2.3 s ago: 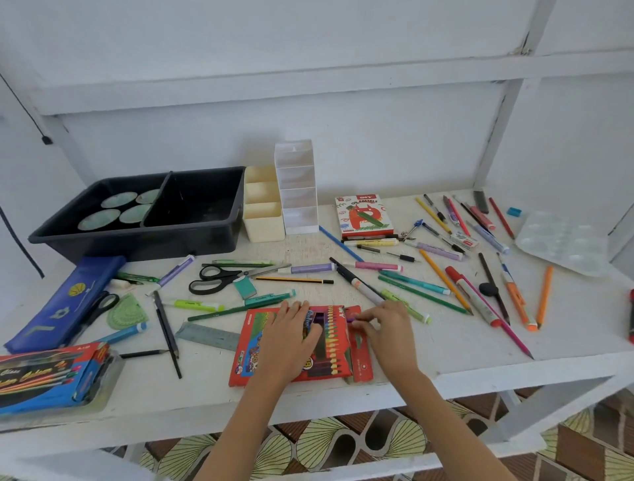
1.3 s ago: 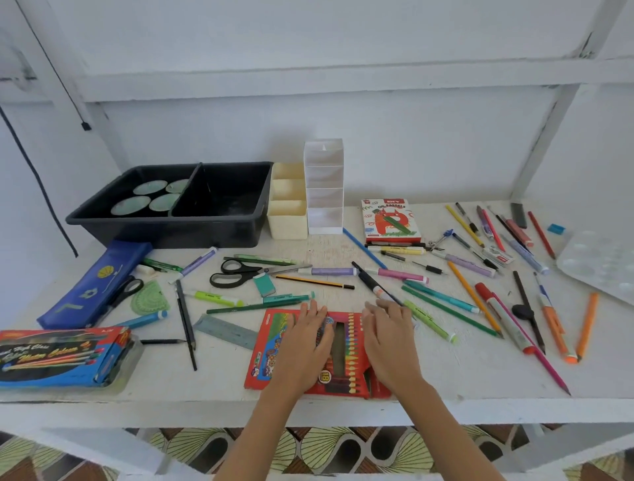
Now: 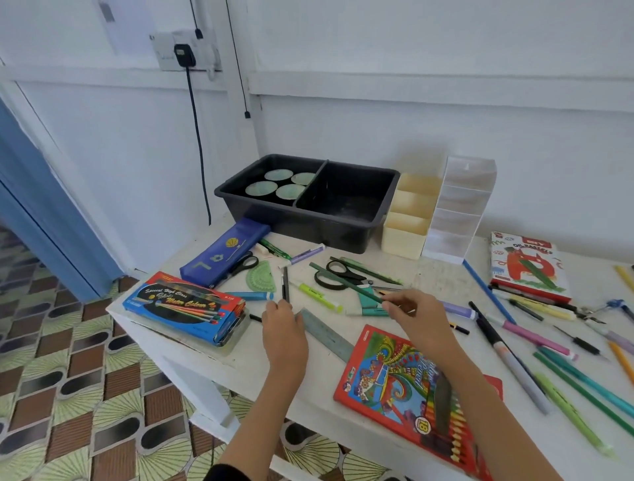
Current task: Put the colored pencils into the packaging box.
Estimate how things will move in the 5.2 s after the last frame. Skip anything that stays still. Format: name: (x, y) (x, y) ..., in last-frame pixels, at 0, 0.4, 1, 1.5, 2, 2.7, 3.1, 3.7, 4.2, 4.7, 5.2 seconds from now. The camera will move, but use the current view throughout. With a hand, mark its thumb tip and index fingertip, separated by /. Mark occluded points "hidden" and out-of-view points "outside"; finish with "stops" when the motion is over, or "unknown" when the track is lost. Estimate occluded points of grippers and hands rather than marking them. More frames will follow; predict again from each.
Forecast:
dark green colored pencil: (352, 285) (382, 306) (483, 374) (559, 420) hidden hidden hidden hidden hidden hidden hidden
gray colored pencil: (286, 293) (285, 297) (363, 264) (375, 351) (379, 352) (416, 364) (552, 422) (484, 396) hidden hidden hidden
left hand: (297, 310)/(292, 311) (293, 313)/(292, 313) (379, 272)/(382, 269) (423, 370)/(445, 342) (433, 387)/(440, 353) (474, 388)/(486, 360) (442, 391)/(424, 346) (430, 394)/(423, 356) (432, 397)/(425, 355) (441, 367)/(432, 345) (458, 297)/(469, 290)
right hand: (384, 300)/(381, 298) (412, 320)/(410, 314) (548, 361)/(552, 353) outside (486, 383)/(494, 392) (494, 384)/(488, 383) outside (494, 403)/(499, 408) (503, 422)/(485, 395) (557, 387)/(548, 371) (521, 356)/(521, 358)

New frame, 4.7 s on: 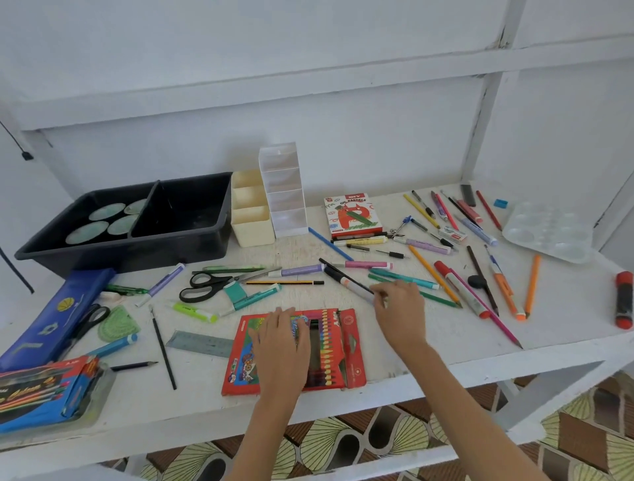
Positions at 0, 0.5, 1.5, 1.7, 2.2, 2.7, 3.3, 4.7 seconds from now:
black colored pencil: (349, 278) (343, 278) (392, 288) (390, 302) (377, 308) (344, 322) hidden hidden
blue colored pencil: (330, 244) (330, 244) (340, 248) (316, 276) (282, 324) (280, 325) (300, 324) hidden
left hand: (300, 318)/(293, 305) (302, 258)/(309, 250) (354, 245)/(366, 235) (335, 269)/(343, 260) (305, 338)/(307, 303) (304, 359)/(303, 329) (336, 349)/(327, 314) (309, 342)/(290, 313)
right hand: (379, 291)/(374, 283) (360, 282)/(362, 283) (405, 252)/(419, 240) (404, 269)/(420, 255) (394, 292)/(415, 287) (345, 320)/(349, 322) (351, 307)/(349, 304) (355, 326)/(351, 318)

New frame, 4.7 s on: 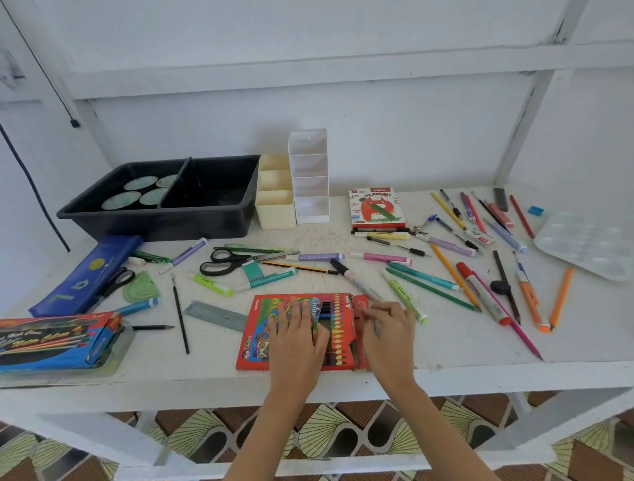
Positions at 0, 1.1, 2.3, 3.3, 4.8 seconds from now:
green colored pencil: (432, 289) (432, 289) (379, 272) (273, 322) (298, 312)
yellow-orange colored pencil: (456, 277) (456, 277) (442, 277) (400, 323) hidden
left hand: (320, 325)/(304, 296) (334, 301)/(322, 286) (390, 296)/(419, 269) (289, 331)/(301, 304) (322, 315)/(325, 294)
right hand: (367, 316)/(364, 309) (375, 294)/(365, 288) (479, 291)/(481, 294) (451, 309)/(447, 308) (343, 306)/(344, 303)

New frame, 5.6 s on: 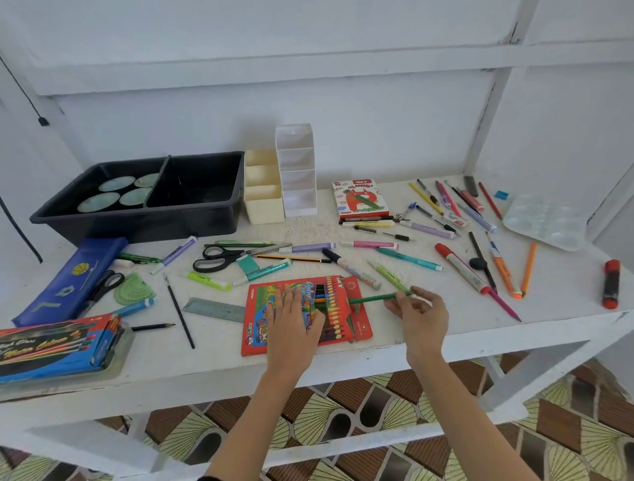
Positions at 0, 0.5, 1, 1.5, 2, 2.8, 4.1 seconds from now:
orange colored pencil: (528, 269) (528, 269) (528, 269) (528, 269) (534, 263) (497, 230) (355, 301)
brown colored pencil: (482, 262) (482, 262) (482, 262) (482, 262) (481, 255) (453, 235) (253, 317)
left hand: (316, 306)/(293, 282) (318, 313)/(295, 283) (318, 304)/(294, 280) (417, 279)/(409, 257) (506, 277)/(500, 268) (465, 213)/(460, 205) (301, 324)/(304, 302)
right hand: (402, 291)/(412, 288) (357, 307)/(348, 292) (352, 300)/(349, 288) (470, 283)/(457, 269) (523, 280)/(532, 274) (529, 253)/(528, 243) (355, 295)/(366, 293)

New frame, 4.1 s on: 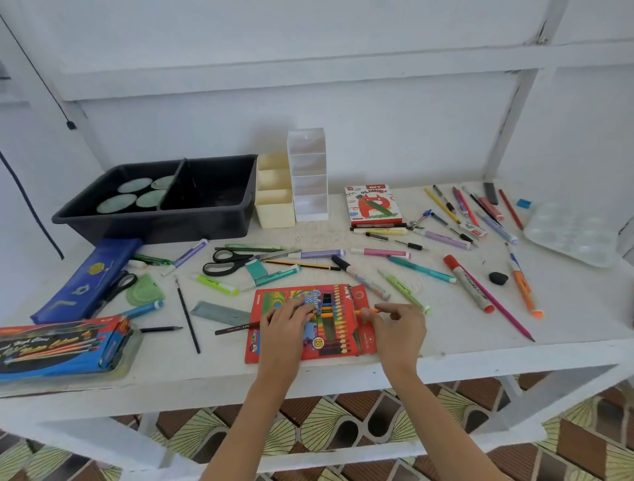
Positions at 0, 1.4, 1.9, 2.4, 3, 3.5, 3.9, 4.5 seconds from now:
red colored pencil box: (311, 322) (310, 321) (311, 323) (311, 324) (316, 322) (350, 318) (340, 314) (340, 314)
brown colored pencil: (260, 323) (410, 315) (368, 313) hidden hidden hidden hidden hidden
magenta colored pencil: (498, 305) (498, 305) (498, 305) (498, 305) (498, 305) (498, 305) (492, 299) (547, 235)
left hand: (307, 333)/(310, 311) (327, 334)/(300, 296) (323, 339)/(298, 297) (323, 340)/(298, 298) (345, 336)/(323, 298) (386, 324)/(366, 291) (443, 297)/(439, 276) (491, 253)/(497, 241)
right hand: (363, 306)/(374, 305) (463, 301)/(469, 299) (365, 313)/(371, 312) (344, 326)/(348, 324) (355, 324)/(359, 309) (399, 310)/(401, 301) (507, 314)/(509, 300) (573, 264)/(573, 254)

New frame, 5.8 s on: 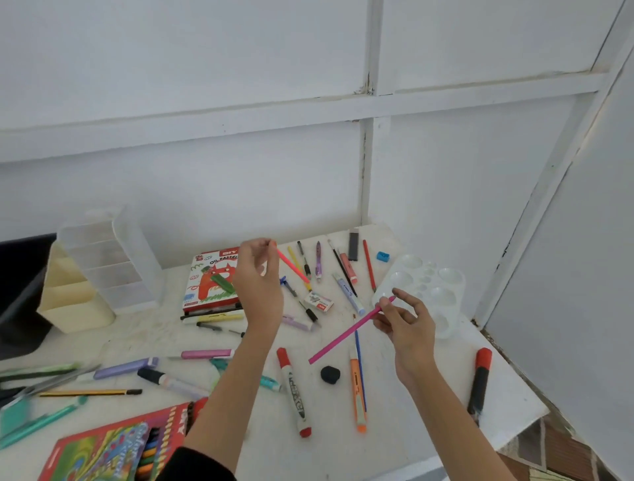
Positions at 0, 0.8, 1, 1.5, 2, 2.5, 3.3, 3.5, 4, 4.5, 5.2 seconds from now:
red colored pencil box: (124, 451) (124, 451) (142, 467) (132, 477) outside outside outside outside outside (123, 480) (123, 480)
magenta colored pencil: (352, 330) (249, 434) (239, 443) (193, 472) hidden hidden hidden hidden hidden hidden hidden
neon red colored pencil: (290, 264) (41, 468) outside outside outside outside (230, 467) outside hidden hidden hidden
left hand: (271, 243)/(271, 242) (113, 442)/(124, 420) outside outside/(106, 475) outside/(106, 474) outside/(137, 452) outside/(91, 463) outside/(93, 463) outside/(90, 467) outside/(105, 459) (239, 303)/(242, 299)
right hand: (383, 297)/(392, 289) (284, 382)/(297, 368) (277, 399)/(294, 386) (195, 459)/(214, 451) outside/(181, 473) outside (250, 472)/(250, 464) outside (190, 473)/(198, 462) (193, 456)/(191, 439) (305, 321)/(285, 316)

